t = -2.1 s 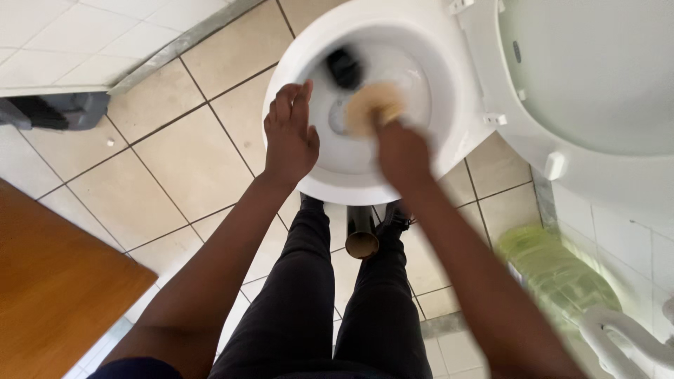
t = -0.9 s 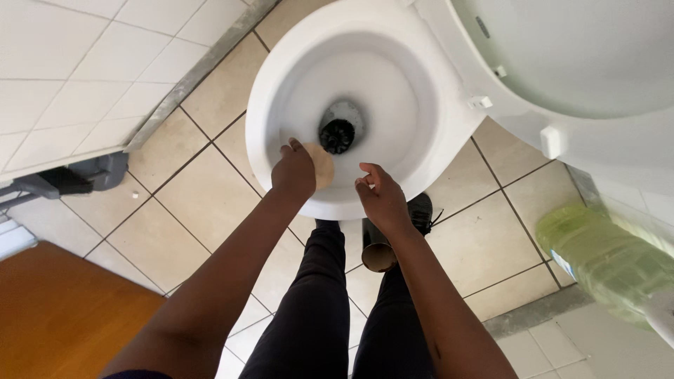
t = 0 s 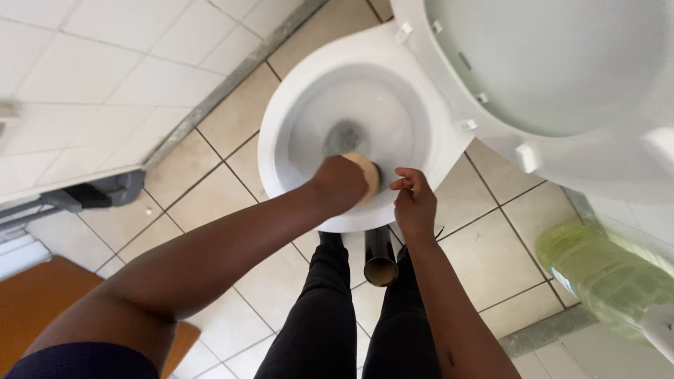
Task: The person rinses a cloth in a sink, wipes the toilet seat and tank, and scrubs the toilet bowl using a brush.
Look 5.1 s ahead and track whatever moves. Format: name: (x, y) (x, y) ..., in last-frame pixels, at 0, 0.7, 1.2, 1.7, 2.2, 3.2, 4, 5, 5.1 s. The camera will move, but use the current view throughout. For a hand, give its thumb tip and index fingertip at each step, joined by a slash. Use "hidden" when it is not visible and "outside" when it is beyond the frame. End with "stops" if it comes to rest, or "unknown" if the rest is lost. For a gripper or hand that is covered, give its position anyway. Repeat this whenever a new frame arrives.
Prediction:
toilet brush with wooden disc: (362, 174) (325, 127) (334, 178) (337, 196) (325, 207) (350, 318) (372, 286) (368, 312) (368, 312)
left hand: (363, 167)/(357, 153) (328, 154)/(326, 154) (332, 207)/(331, 189) (333, 219)/(332, 199) (317, 224)/(318, 211) (341, 343)/(344, 328) (357, 304)/(361, 294) outside outside
right hand: (406, 193)/(397, 174) (421, 204)/(414, 193) (413, 207)/(405, 197) (408, 214)/(400, 205) (409, 254)/(403, 244) (388, 346)/(387, 335) (384, 351)/(381, 330) outside outside

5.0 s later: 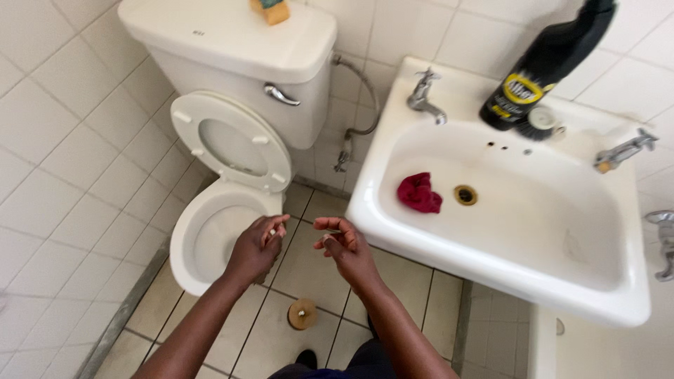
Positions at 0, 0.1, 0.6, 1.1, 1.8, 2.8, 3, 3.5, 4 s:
magenta cloth: (419, 194) (419, 194) (408, 189) (404, 198) (419, 175) (417, 187) (427, 188) (418, 188) (421, 185)
chrome cross tap handle: (428, 75) (428, 75) (436, 72) (416, 84) stops
left hand: (283, 231)/(288, 216) (311, 204)/(315, 188) (426, 105)/(436, 75) (429, 86)/(413, 87) (419, 106)/(408, 84) (431, 174)/(414, 154) (415, 189)/(417, 161) (423, 166)/(422, 162) (436, 189)/(421, 167)
right hand: (326, 238)/(319, 224) (353, 220)/(346, 206) (426, 204)/(420, 189) (420, 202)/(422, 189) (431, 171)/(429, 153) (439, 172)/(434, 164) (450, 163)/(445, 162) (427, 197)/(431, 176) (443, 155)/(433, 156)

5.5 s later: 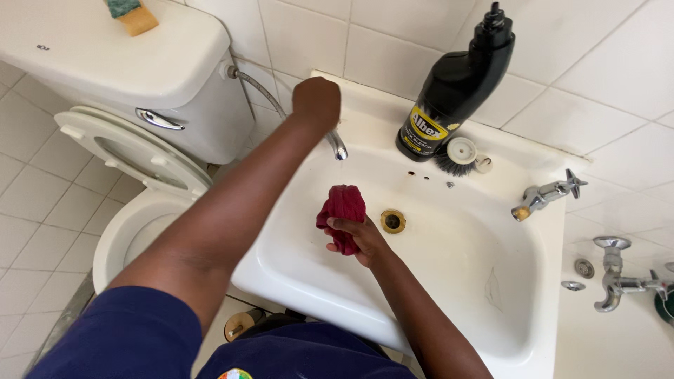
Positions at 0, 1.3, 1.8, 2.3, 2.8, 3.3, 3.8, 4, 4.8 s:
magenta cloth: (343, 215) (351, 221) (347, 222) (362, 234) (356, 218) (356, 209) (355, 212) (358, 214) (348, 215)
left hand: (324, 115)/(326, 109) (350, 219)/(349, 208) (336, 239)/(338, 233) (354, 220)/(374, 207) (356, 216)/(361, 201) (352, 209)/(351, 204) (358, 222)/(357, 214) (362, 223)/(359, 218) (352, 232)/(344, 211)
right hand: (330, 223)/(333, 208) (341, 235)/(350, 227) (350, 230)/(342, 193) (351, 234)/(345, 227) (343, 234)/(353, 226) (360, 220)/(362, 203) (371, 221)/(362, 207) (376, 222)/(365, 209) (348, 227)/(360, 190)

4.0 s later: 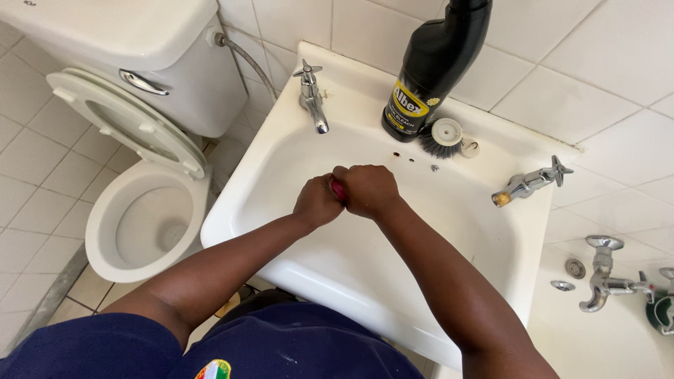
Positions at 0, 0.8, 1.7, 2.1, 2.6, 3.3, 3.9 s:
magenta cloth: (337, 188) (323, 187) (37, 262) (52, 244) (86, 238) (140, 192) (171, 193)
left hand: (341, 199)/(339, 194) (326, 204)/(321, 183) outside (15, 247)/(21, 235) (74, 244)/(89, 234) (126, 184)/(138, 184) (175, 197)/(176, 196)
right hand: (354, 197)/(343, 184) (323, 199)/(336, 161) (54, 222)/(55, 222) (51, 219)/(63, 208) (75, 203)/(83, 196) (161, 197)/(158, 186) (170, 193)/(166, 188)

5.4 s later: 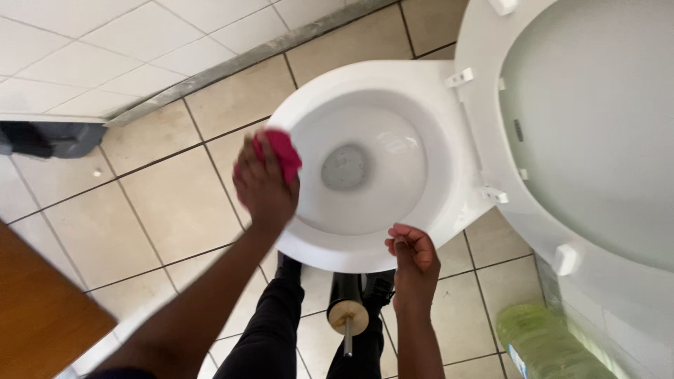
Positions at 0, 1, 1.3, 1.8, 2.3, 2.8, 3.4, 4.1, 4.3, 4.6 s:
magenta cloth: (278, 155) (435, 163) (438, 184) (385, 222) (289, 223) (253, 181) (368, 102) (478, 182) (472, 205) (522, 201)
left hand: (295, 171)/(262, 134) (442, 204)/(452, 165) (446, 235)/(466, 194) (392, 262)/(413, 253) (276, 252)/(288, 256) (216, 192)/(239, 201) (356, 115)/(346, 69) (479, 205)/(474, 172) (473, 226)/(483, 200) (505, 240)/(507, 197)
right hand: (399, 238)/(396, 228) (440, 248)/(441, 239) (459, 257)/(462, 250) (449, 260)/(452, 252) (399, 240)/(399, 232) (374, 243)/(371, 233) (403, 257)/(402, 246) (512, 287)/(520, 282) (524, 301)/(537, 287) (515, 327)/(537, 308)

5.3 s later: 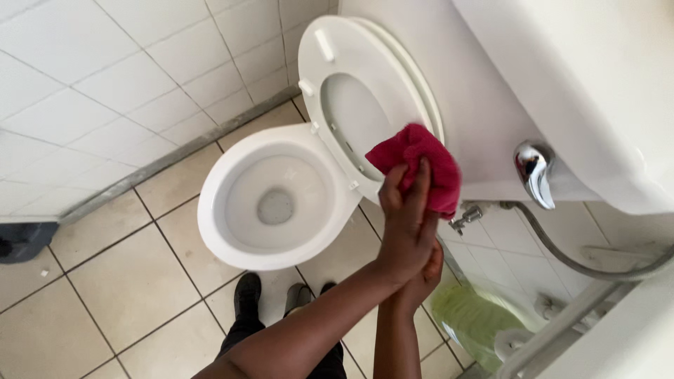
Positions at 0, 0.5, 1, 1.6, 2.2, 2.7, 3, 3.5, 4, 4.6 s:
magenta cloth: (419, 164) (330, 24) (300, 18) (302, 56) (343, 176) (388, 201) (399, 174) (254, 136) (182, 238) (189, 228)
white toilet seat ring: (363, 111) (363, 111) (363, 111) (363, 111) (363, 111) (363, 111) (362, 102) (312, 146) (280, 194) (282, 185)
left hand: (431, 207)/(424, 169) (335, 44)/outside (300, 26)/(292, 7) (315, 79)/(296, 52) (347, 181)/(338, 179) (386, 199)/(390, 188) (399, 176)/(405, 164) (238, 134)/(252, 104) (182, 228)/(190, 218) (185, 226)/(189, 208)
right hand: (413, 243)/(417, 235) (393, 223)/(400, 208) (369, 213)/(391, 190) (352, 200)/(353, 182) (381, 223)/(388, 213) (430, 219)/(425, 205) (453, 214)/(434, 195) (385, 232)/(381, 225) (297, 278)/(298, 266) (282, 261)/(291, 253)

